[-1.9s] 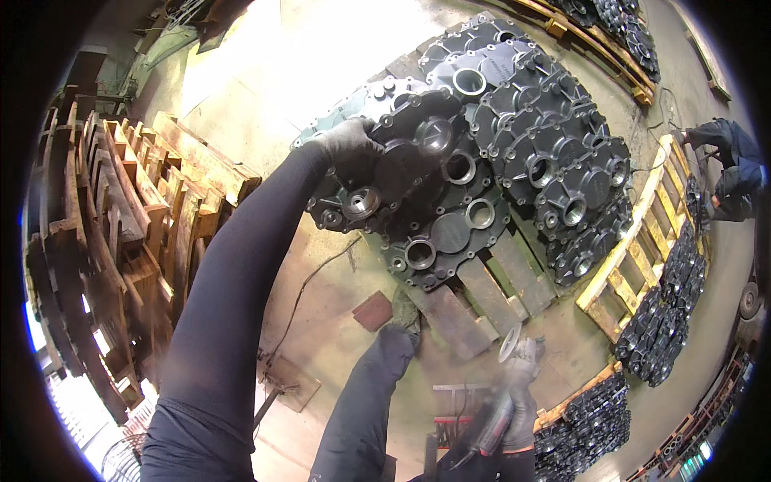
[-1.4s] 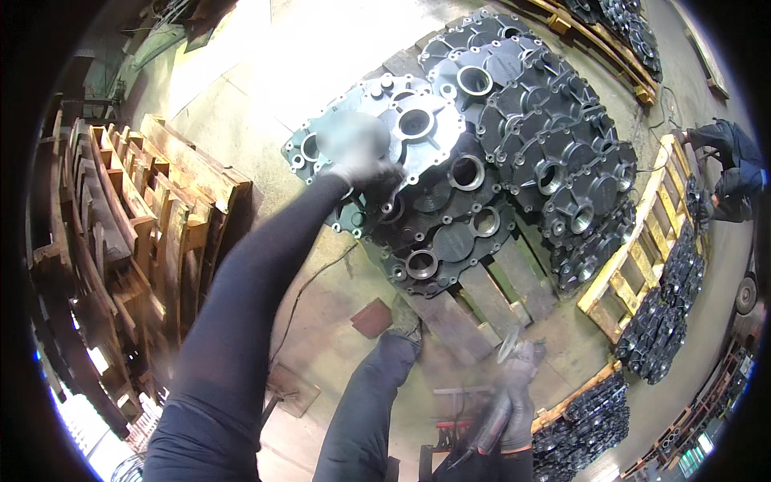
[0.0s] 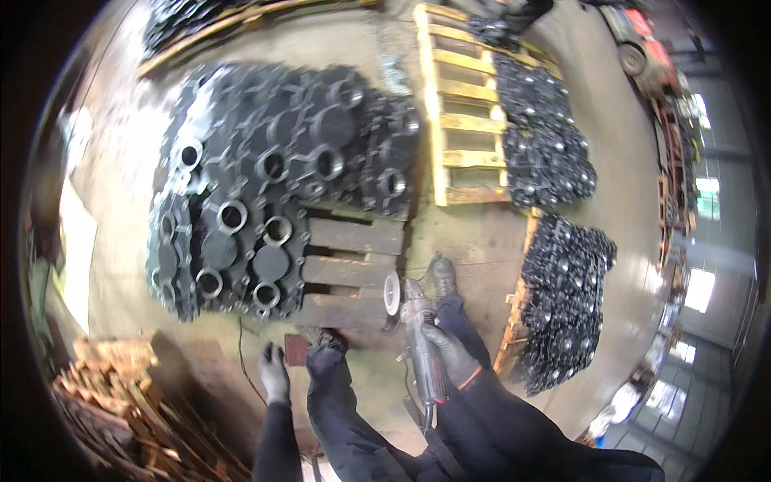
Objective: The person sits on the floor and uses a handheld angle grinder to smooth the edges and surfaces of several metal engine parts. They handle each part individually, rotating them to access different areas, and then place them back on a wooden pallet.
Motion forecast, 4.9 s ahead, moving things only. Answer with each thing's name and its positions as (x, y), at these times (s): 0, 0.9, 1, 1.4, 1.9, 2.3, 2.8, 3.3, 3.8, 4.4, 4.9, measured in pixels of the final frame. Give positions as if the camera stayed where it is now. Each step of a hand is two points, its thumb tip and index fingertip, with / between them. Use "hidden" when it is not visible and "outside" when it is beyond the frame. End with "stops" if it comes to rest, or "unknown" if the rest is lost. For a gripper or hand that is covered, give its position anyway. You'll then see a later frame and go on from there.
angle grinder: (419, 337) (579, 281) (580, 289) (571, 286) (554, 255) (553, 248) (554, 243) (547, 251) (544, 248) (543, 248) (554, 244)
dark metal gearbox cover: (525, 172) (525, 172) (525, 172) (525, 172) (525, 172) (511, 165) (500, 166) (483, 160) (482, 162) (478, 164) (488, 181)
left hand: (274, 346)/(271, 341) (451, 336)/(444, 332) (442, 335)/(436, 332) (401, 323)/(391, 321) (519, 229)/(510, 221) (516, 205)/(512, 194) (497, 200)/(495, 199) (460, 183)/(458, 181) (469, 184)/(460, 171) (460, 184)/(456, 183) (454, 216)/(450, 206)
right hand: (427, 327)/(411, 328) (594, 270)/(572, 271) (596, 279)/(573, 278) (585, 277)/(567, 274) (564, 248)/(547, 249) (561, 245)/(547, 244) (564, 241)/(549, 242) (555, 247)/(540, 245) (553, 244)/(537, 244) (551, 242)/(535, 244) (562, 232)/(545, 233)

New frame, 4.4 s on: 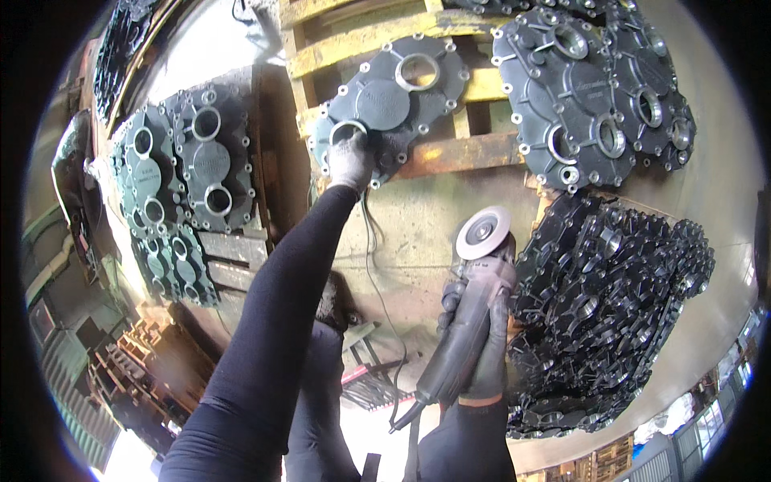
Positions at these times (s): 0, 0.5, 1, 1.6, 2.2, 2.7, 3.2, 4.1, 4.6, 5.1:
angle grinder: (472, 304) (502, 304) (517, 284) (488, 232) (534, 270) (510, 338) (437, 334) (432, 298) (452, 278) (514, 142)
dark metal gearbox cover: (385, 106) (372, 140) stops
small red folding stool: (375, 380) (375, 380) (375, 380) (410, 366) hidden hidden hidden hidden hidden hidden
left hand: (366, 147)/(364, 145) (320, 218)/(316, 201) (339, 388)/(341, 385) (371, 375)/(376, 374) (287, 293)/(289, 290) (416, 393)/(402, 351) (446, 362)/(400, 315) (449, 358)/(409, 304) (425, 353)/(408, 316) (421, 318)/(422, 306)
right hand: (502, 293)/(465, 286) (541, 276)/(490, 270) (559, 247)/(491, 246) (539, 201)/(458, 201) (607, 272)/(512, 214) (587, 363)/(501, 302) (467, 384)/(418, 287) (498, 301)/(410, 257) (427, 282)/(436, 233) (474, 134)/(490, 118)

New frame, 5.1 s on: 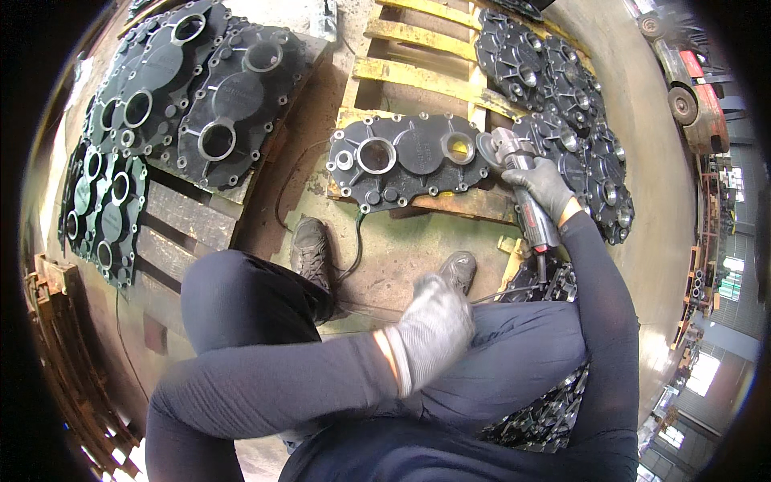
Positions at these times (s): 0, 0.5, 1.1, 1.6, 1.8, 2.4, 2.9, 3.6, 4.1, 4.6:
angle grinder: (525, 187) (511, 166) (507, 213) (502, 222) (501, 220) (496, 215) (498, 222) (497, 217) (503, 223) (498, 218)
left hand: (442, 327)/(439, 317) (465, 295)/(456, 289) (456, 316)/(447, 306) (440, 316)/(438, 302) (441, 308)/(440, 292) (440, 305)/(438, 286) (442, 304)/(439, 286) (442, 293)/(439, 278) stops
right hand: (500, 173)/(507, 169) (493, 155)/(499, 153) (491, 199)/(502, 199) (487, 218)/(509, 213) (487, 215)/(508, 210) (482, 209)/(504, 204) (485, 217)/(507, 211) (482, 212)/(502, 208) (490, 216)/(509, 212) (483, 212)/(500, 209)

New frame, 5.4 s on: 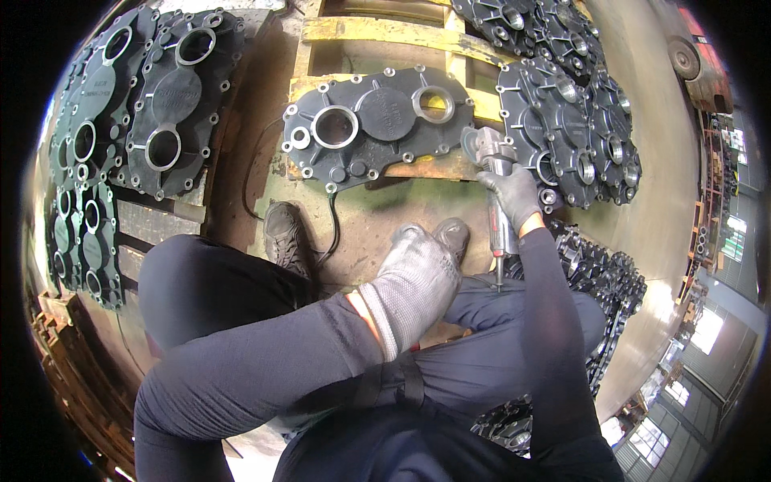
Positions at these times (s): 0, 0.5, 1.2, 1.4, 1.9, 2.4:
angle grinder: (499, 186) (480, 205) (476, 204) (472, 200) (477, 212) (450, 218)
left hand: (430, 283)/(425, 270) (431, 287)/(430, 274) (431, 286)/(428, 275) (432, 283)/(429, 273) (438, 283)/(435, 271) (441, 306)/(438, 290)
right hand: (481, 179)/(498, 175) (463, 206)/(487, 194) (459, 205)/(482, 191) (457, 202)/(482, 188) (459, 213)/(483, 201) (437, 229)/(461, 212)

